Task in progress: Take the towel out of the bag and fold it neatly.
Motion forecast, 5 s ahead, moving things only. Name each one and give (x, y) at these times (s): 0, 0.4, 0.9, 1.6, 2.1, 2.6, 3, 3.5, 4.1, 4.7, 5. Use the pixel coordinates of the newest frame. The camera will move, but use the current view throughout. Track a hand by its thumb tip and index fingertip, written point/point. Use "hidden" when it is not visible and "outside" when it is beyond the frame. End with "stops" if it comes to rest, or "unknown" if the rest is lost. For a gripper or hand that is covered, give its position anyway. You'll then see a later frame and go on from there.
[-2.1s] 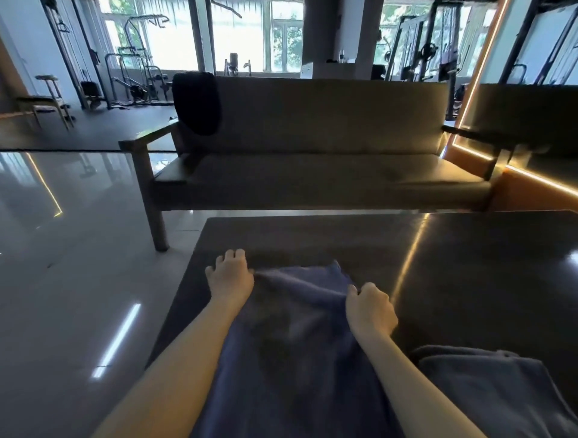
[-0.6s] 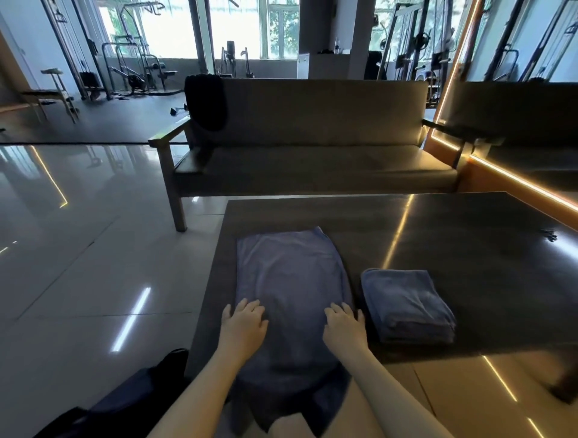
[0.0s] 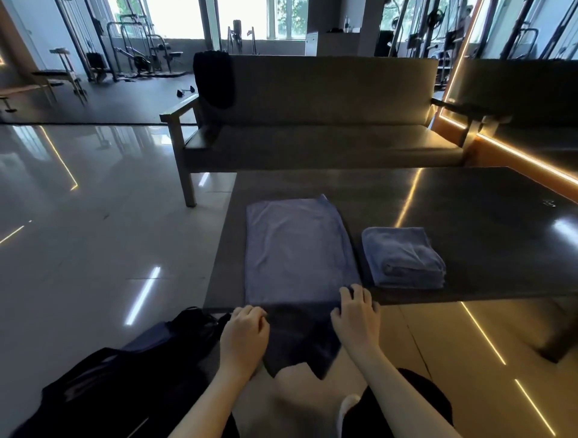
blue-gray towel: (298, 275) (296, 275) (296, 278) (298, 281) (300, 280) (300, 293) (298, 304) (300, 295) (298, 271) (299, 263) (298, 265)
left hand: (261, 320)/(264, 322) (272, 329)/(266, 333) (268, 331)/(270, 334) (259, 339)/(264, 340) (266, 343)/(268, 344) (271, 399)/(272, 409) (253, 393)/(254, 400) (230, 343)/(244, 337) (235, 290)/(238, 290) (237, 249)/(237, 258) (240, 236)/(240, 247)
right hand: (337, 316)/(342, 299) (337, 329)/(343, 300) (340, 327)/(345, 296) (348, 313)/(353, 313) (343, 336)/(342, 342) (360, 380)/(352, 385) (363, 360)/(360, 376) (369, 331)/(369, 336) (362, 312)/(362, 279) (358, 243)/(354, 258) (355, 232)/(351, 248)

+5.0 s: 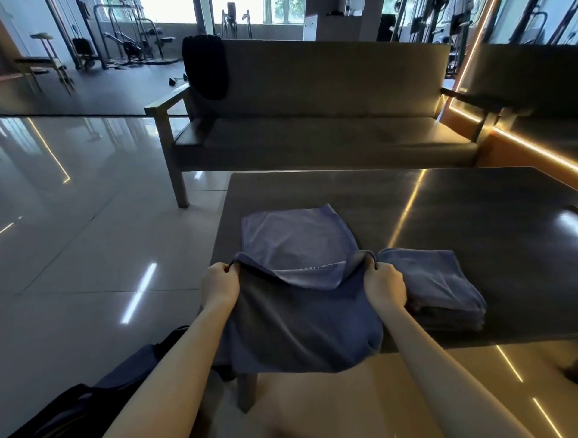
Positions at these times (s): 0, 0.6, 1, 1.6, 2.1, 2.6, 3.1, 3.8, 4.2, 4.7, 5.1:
blue-gray towel: (303, 291) (300, 291) (301, 291) (305, 301) (310, 301) (311, 302) (313, 302) (308, 299) (305, 297) (302, 298) (295, 295)
left hand: (234, 261)/(234, 273) (239, 280)/(225, 281) (229, 329)/(227, 345) (240, 360)/(242, 357) (229, 349)/(233, 356) (230, 356)/(233, 363) (229, 356)/(232, 367) (239, 318)/(236, 315) (257, 284)/(252, 263) (247, 271)/(246, 266) (236, 266)/(228, 262)
right hand: (372, 257)/(366, 275) (366, 287)/(374, 295) (360, 322)/(370, 311) (370, 357)/(371, 355) (392, 376)/(412, 380) (392, 390)/(389, 392) (397, 376)/(409, 384) (384, 316)/(386, 311) (356, 285)/(356, 277) (358, 270)/(358, 271) (354, 263)/(357, 260)

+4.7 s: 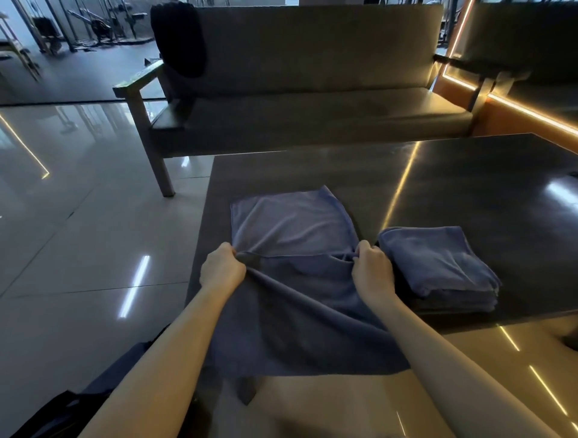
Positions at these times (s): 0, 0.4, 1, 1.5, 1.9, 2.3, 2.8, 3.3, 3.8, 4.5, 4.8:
blue-gray towel: (298, 287) (289, 285) (289, 287) (293, 287) (287, 278) (289, 276) (292, 286) (290, 295) (292, 307) (293, 313) (288, 312)
left hand: (235, 262)/(234, 257) (223, 257)/(214, 253) (229, 250)/(220, 245) (226, 223)/(219, 216) (228, 207)/(219, 200) (225, 205)/(224, 205) (228, 209)/(221, 196) (209, 231)/(209, 229) (208, 275)/(206, 272) (209, 314)/(211, 318) (225, 375)/(217, 323)
right hand: (357, 253)/(358, 254) (352, 245)/(356, 242) (340, 240)/(346, 237) (331, 211)/(336, 210) (316, 192)/(321, 193) (321, 195)/(321, 197) (331, 200)/(332, 200) (347, 218)/(346, 220) (366, 245)/(365, 249) (371, 296)/(365, 300) (357, 336)/(360, 307)

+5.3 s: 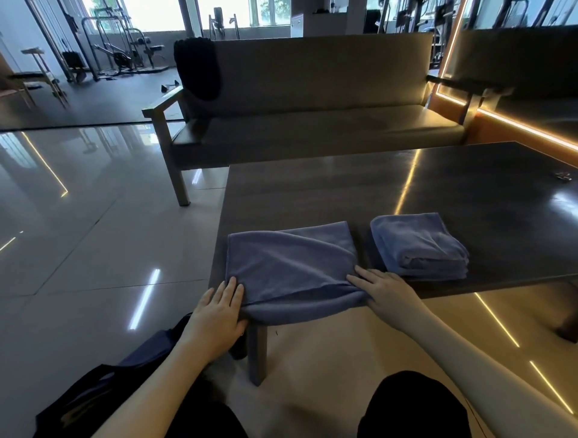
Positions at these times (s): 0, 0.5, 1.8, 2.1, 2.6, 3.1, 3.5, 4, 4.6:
blue-gray towel: (293, 273) (291, 264) (291, 256) (294, 260) (293, 262) (292, 265) (293, 264) (292, 256) (293, 246)
left hand: (249, 311)/(240, 277) (244, 283)/(239, 259) (252, 291)/(244, 285) (237, 296)/(236, 297) (231, 292)/(225, 280) (217, 304)/(222, 290) (240, 303)/(237, 266) (224, 281)/(235, 283) (222, 234)/(227, 237)
right hand: (359, 290)/(348, 273) (353, 274)/(343, 256) (360, 283)/(362, 286) (362, 296)/(365, 297) (357, 283)/(365, 272) (367, 291)/(365, 267) (351, 303)/(346, 277) (355, 286)/(346, 276) (352, 233)/(347, 243)

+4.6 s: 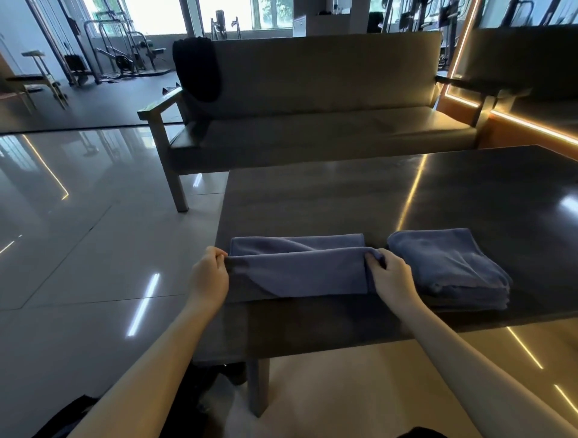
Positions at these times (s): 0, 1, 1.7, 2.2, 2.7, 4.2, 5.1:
blue-gray towel: (300, 267) (306, 257) (297, 256) (295, 257) (298, 256) (298, 260) (302, 261)
left hand: (217, 253)/(223, 256) (271, 239)/(270, 237) (284, 272)/(285, 246) (284, 272)/(284, 246) (281, 264)/(284, 245) (280, 268)/(278, 251) (237, 243)/(236, 245)
right hand: (369, 253)/(363, 264) (368, 244)/(374, 245) (358, 264)/(359, 261) (352, 257)/(349, 254) (377, 246)/(371, 249) (370, 271)/(373, 274) (360, 227)/(360, 231)

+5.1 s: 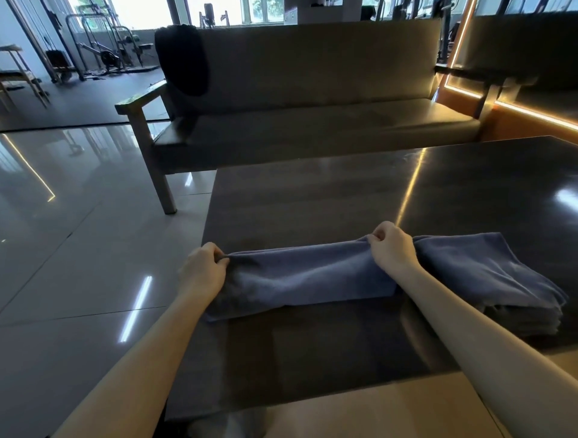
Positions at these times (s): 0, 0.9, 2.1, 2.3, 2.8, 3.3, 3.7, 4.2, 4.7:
blue-gray towel: (303, 275) (299, 276) (299, 272) (303, 271) (330, 265) (345, 265) stops
left hand: (225, 256)/(224, 258) (252, 266)/(238, 247) (234, 271)/(209, 253) (262, 254)/(238, 224) (328, 255)/(328, 237) (332, 267)/(328, 249) (343, 252)/(342, 235) (339, 267)/(323, 239) (339, 265)/(323, 240)
right hand: (370, 233)/(371, 238) (345, 256)/(349, 234) (295, 291)/(291, 265) (318, 263)/(309, 264) (334, 249)/(332, 251) (376, 243)/(381, 223) (351, 254)/(344, 235) (351, 256)/(352, 235) (352, 255)/(352, 235)

